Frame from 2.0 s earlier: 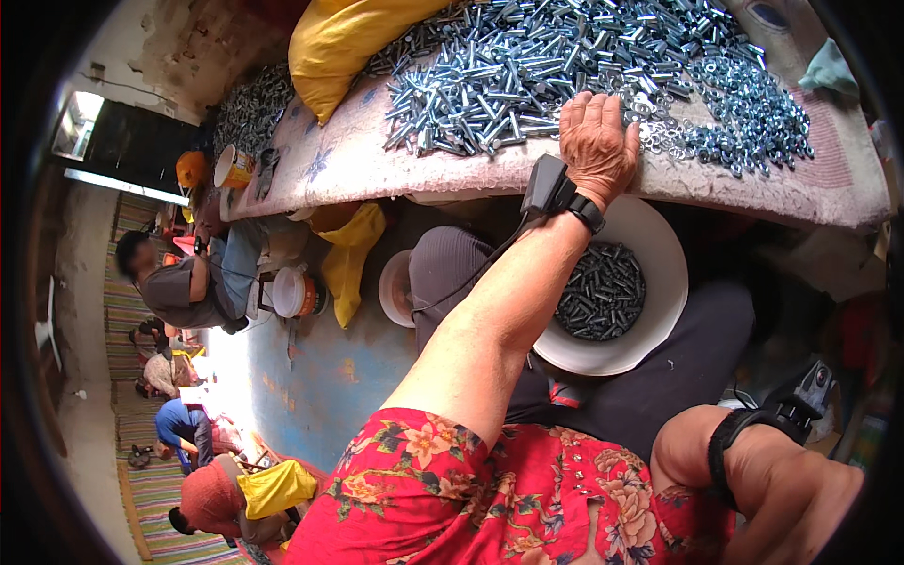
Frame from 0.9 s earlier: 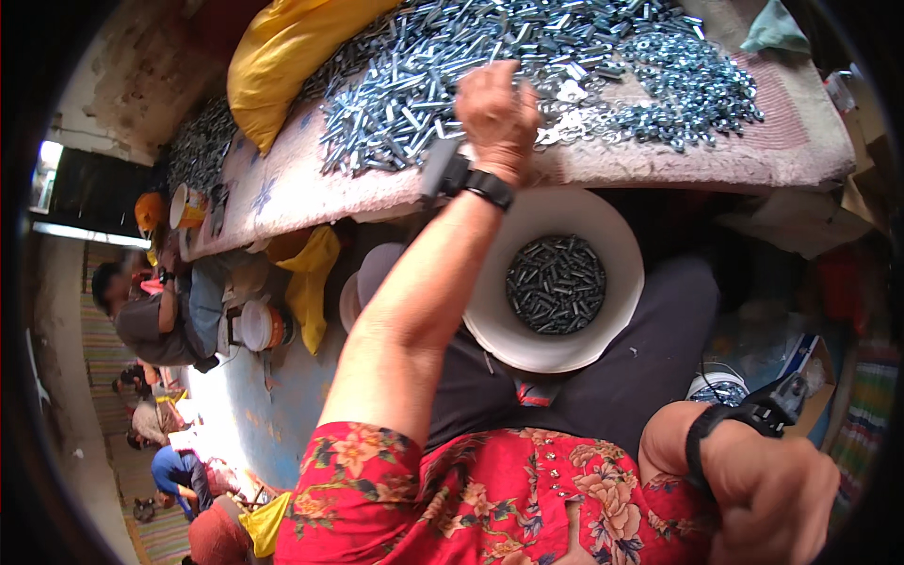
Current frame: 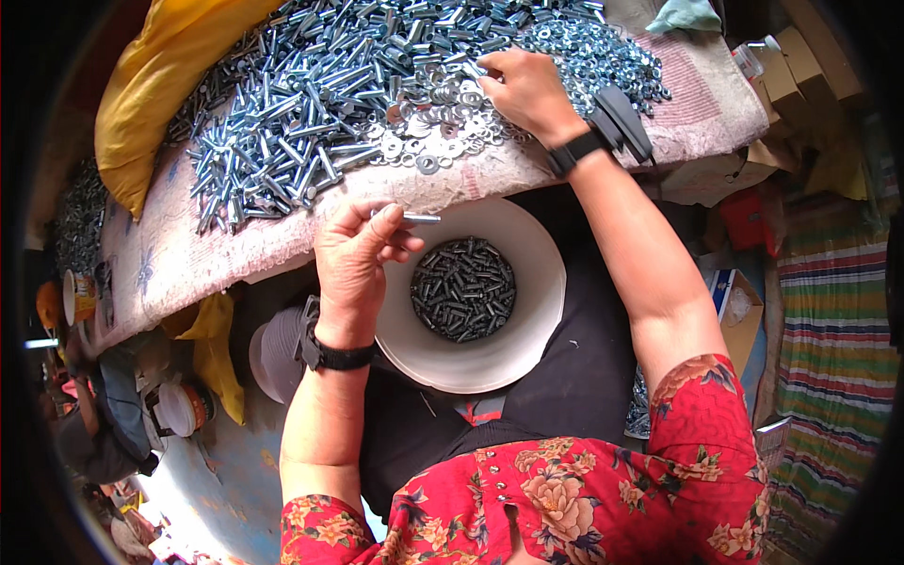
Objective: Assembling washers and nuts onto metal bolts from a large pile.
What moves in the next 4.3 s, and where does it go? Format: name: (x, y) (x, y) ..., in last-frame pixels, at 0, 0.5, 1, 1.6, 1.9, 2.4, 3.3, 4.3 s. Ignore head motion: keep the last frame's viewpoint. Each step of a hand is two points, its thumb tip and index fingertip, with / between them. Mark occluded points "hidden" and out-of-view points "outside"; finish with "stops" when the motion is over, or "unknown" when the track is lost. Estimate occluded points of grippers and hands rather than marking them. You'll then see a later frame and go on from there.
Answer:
steel bolt: (405, 218) (387, 203) (407, 220) (410, 262) (420, 252) (399, 236) (449, 224) (453, 222)
metal expansion sleeve: (477, 69) (477, 60) (454, 223) (421, 261) (418, 258) (399, 241) (449, 228) (451, 232)
silver washer: hidden hidden hidden hidden hidden hidden (454, 193) (453, 224)
left hand: (395, 210)/(397, 205) (368, 199)/(376, 194) (377, 214)/(390, 211) (402, 254)/(411, 237) (409, 271)/(423, 252) (389, 248)/(406, 234) (440, 236)/(456, 224) (449, 239)/(461, 226)
right hand: (486, 81)/(488, 70) (482, 73)/(497, 74) (483, 235)/(461, 216) (426, 268)/(447, 284) (420, 196)/(438, 195) (434, 164)/(433, 153) (458, 195)/(466, 191) (546, 130)/(543, 114)

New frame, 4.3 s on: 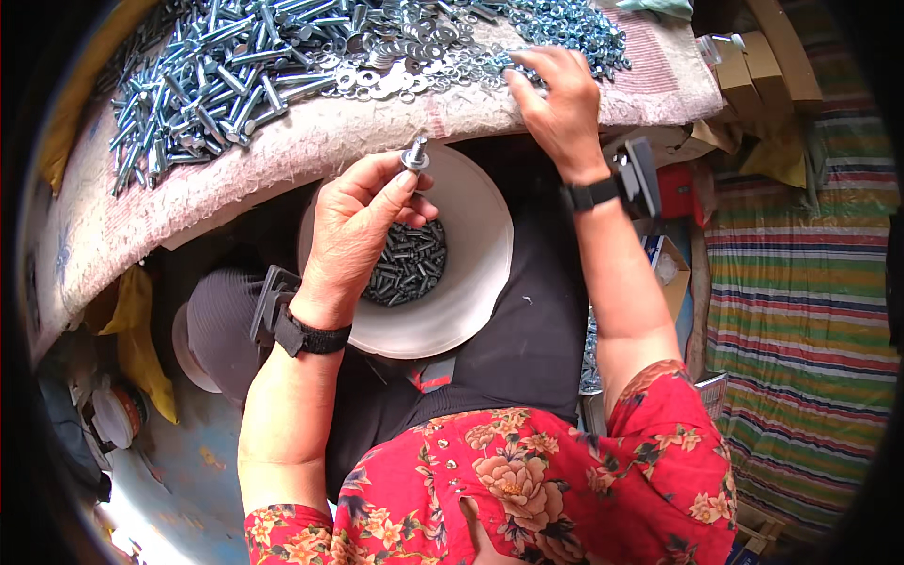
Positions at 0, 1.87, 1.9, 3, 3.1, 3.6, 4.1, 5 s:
steel bolt: (414, 157) (362, 162) (339, 159) hidden hidden hidden hidden hidden
silver washer: (414, 160) (364, 161) (339, 159) hidden hidden hidden hidden hidden
small hex nut: hidden (366, 150) (341, 145) hidden hidden hidden hidden hidden
steel bolt: hidden hidden hidden hidden hidden (274, 120) (286, 132) (316, 152)
metal expansion sleeve: hidden hidden hidden hidden hidden hidden outside (380, 146)
left hand: (410, 176)/(421, 163) (370, 197)/(377, 190) (337, 177)/(345, 172) (296, 83)/(280, 69) (270, 88)/(261, 60) (262, 112)/(253, 99) (265, 126)/(260, 119) (296, 151)/(285, 137)
right hand: (516, 71)/(517, 56) (385, 248)/(406, 184) (353, 294)/(383, 228) (559, 539)/(603, 520) (578, 493)/(606, 487) (395, 399)/(400, 378) outside (385, 151)/(388, 150)

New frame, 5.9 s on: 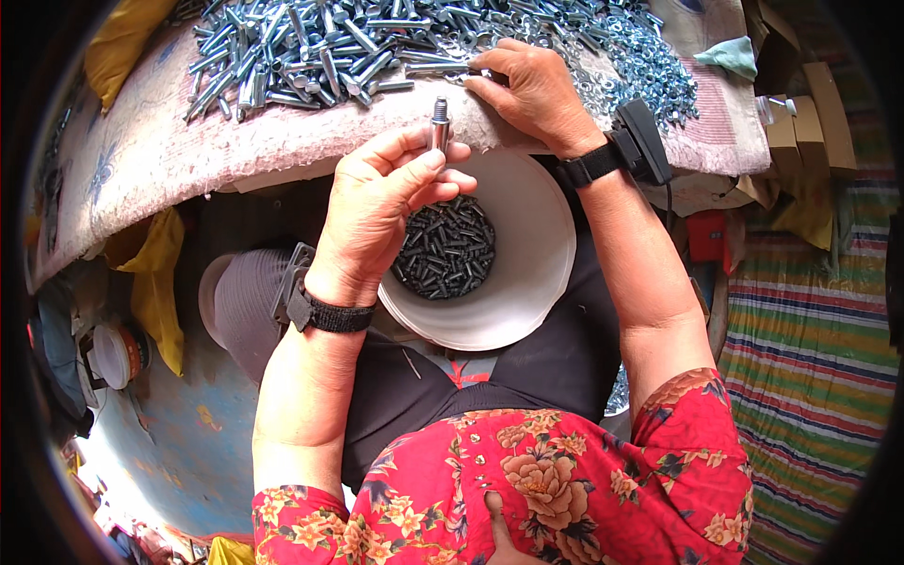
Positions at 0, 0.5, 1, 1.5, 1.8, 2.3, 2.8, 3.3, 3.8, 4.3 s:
steel bolt: (439, 130) (427, 130) (431, 137) (470, 132) (510, 144) (546, 168) (546, 153) (534, 158) (518, 178) (552, 209)
metal expansion sleeve: (439, 138) (427, 141) (431, 146) (469, 139) (504, 147) hidden hidden hidden hidden hidden
silver washer: hidden hidden hidden (512, 86) (531, 129) (551, 167) (546, 155) (532, 161) (517, 180) (549, 211)
small hex nut: hidden hidden hidden hidden hidden hidden hidden (547, 142) (534, 165) (574, 209)
left hand: (437, 152)/(449, 133) (420, 141)/(436, 124) (423, 143)/(436, 134) (466, 145)/(473, 133) (507, 156)/(510, 139) (545, 184)/(550, 167) (543, 170)/(547, 166) (529, 177)/(532, 172) (510, 197)/(513, 187) (535, 229)/(542, 220)
right hand: (471, 76)/(476, 64) (495, 93)/(501, 87) (476, 84)/(484, 79) (520, 82)/(508, 89) (545, 126)/(528, 117) (560, 168)/(559, 152) (598, 92)/(606, 92) (555, 158)/(563, 150) (533, 177)/(540, 164) (667, 164)/(587, 93)

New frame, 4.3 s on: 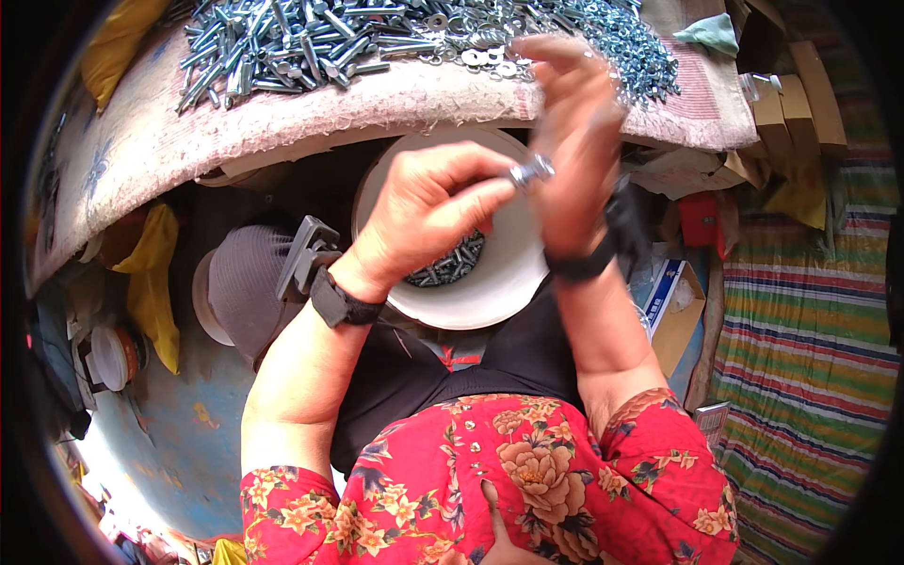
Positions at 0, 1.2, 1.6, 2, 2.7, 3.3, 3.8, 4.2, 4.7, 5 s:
steel bolt: hidden hidden (420, 88) (409, 91) (460, 136) (454, 141) (405, 106) (381, 106) (385, 106) (399, 113)
metal expansion sleeve: hidden hidden hidden outside (483, 98) (449, 147) (406, 115) (381, 112) (386, 112) (399, 120)
left hand: (507, 194)/(514, 185) (389, 58)/(391, 42) (412, 102)/(419, 95) (402, 108)/(412, 101) (450, 152)/(457, 148) (450, 166)/(454, 132) (405, 123)/(419, 113) (381, 117)/(396, 106) (382, 114)/(397, 101) (393, 122)/(406, 109)
right hand: (624, 107)/(544, 54) (532, 158)/(542, 166) outside outside (483, 107)/(485, 78) (440, 136)/(464, 148) (457, 27)/(469, 19) (480, 38)/(483, 30) (453, 72)/(451, 66) (441, 59)/(442, 57)

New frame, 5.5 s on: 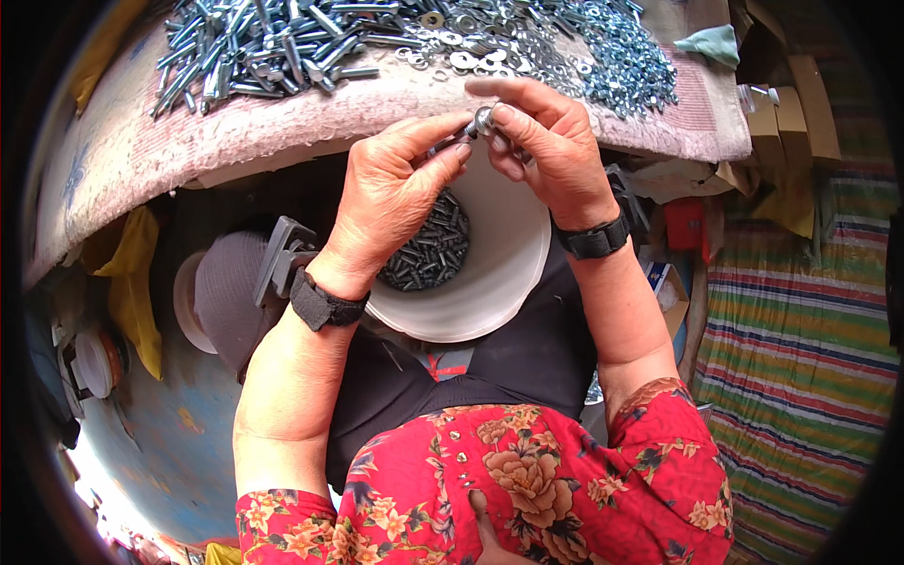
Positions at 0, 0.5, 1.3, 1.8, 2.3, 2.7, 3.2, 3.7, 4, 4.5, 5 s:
steel bolt: (468, 133) (512, 156) (492, 139) (490, 136) (479, 150) (506, 205) (468, 205) (454, 235) hidden hidden hidden
metal expansion sleeve: (462, 138) (472, 143) (486, 149) hidden hidden hidden hidden hidden hidden hidden hidden
silver washer: (484, 120) (513, 157) (491, 142) (488, 139) (479, 150) (509, 203) hidden hidden hidden hidden hidden
small hex nut: hidden hidden hidden (502, 116) (487, 148) (524, 201) (479, 210) (460, 235) hidden hidden hidden
steel bolt: hidden hidden hidden hidden hidden hidden hidden hidden hidden (275, 42) (385, 91)
left hand: (462, 152)/(468, 123) (510, 174)/(515, 156) (485, 155)/(495, 150) (482, 153)/(492, 149) (472, 168)/(478, 156) (497, 222)/(511, 200) (460, 224)/(471, 225) (451, 248)/(445, 233) (330, 71)/(306, 64) (292, 38)/(277, 34) (386, 95)/(391, 82)
right hand: (496, 111)/(472, 92) (522, 161)/(517, 156) (576, 63)/(583, 61) (503, 129)/(516, 122) (499, 148)/(508, 141) (643, 103)/(586, 75) (499, 230)/(486, 206) (461, 230)/(475, 233) (498, 211)/(505, 226) (519, 156)/(523, 158) outside

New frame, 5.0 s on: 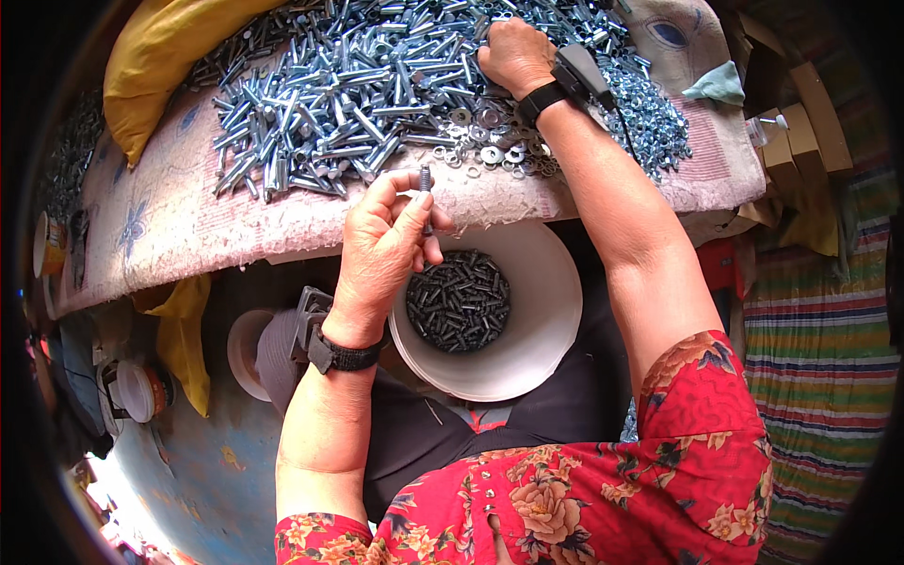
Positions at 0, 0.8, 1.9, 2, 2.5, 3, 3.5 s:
steel bolt: (425, 192) (501, 261) (481, 247) (470, 244) (451, 225) (445, 218) (446, 216)
metal expansion sleeve: hidden (546, 231) (477, 252) (468, 249) (450, 232) (444, 225) (445, 223)
silver washer: hidden hidden hidden hidden (585, 106) (513, 154) hidden
left hand: (426, 197)/(429, 182) (500, 271)/(505, 259) (476, 269)/(478, 242) (467, 261)/(471, 238) (450, 239)/(454, 221) (443, 232)/(448, 215) (441, 229)/(448, 212)
right hand: (486, 46)/(496, 42) (565, 228)/(553, 208) (494, 218)/(511, 207) (500, 198)/(516, 190) (581, 102)/(575, 90) (500, 157)/(495, 137) (510, 146)/(510, 140)

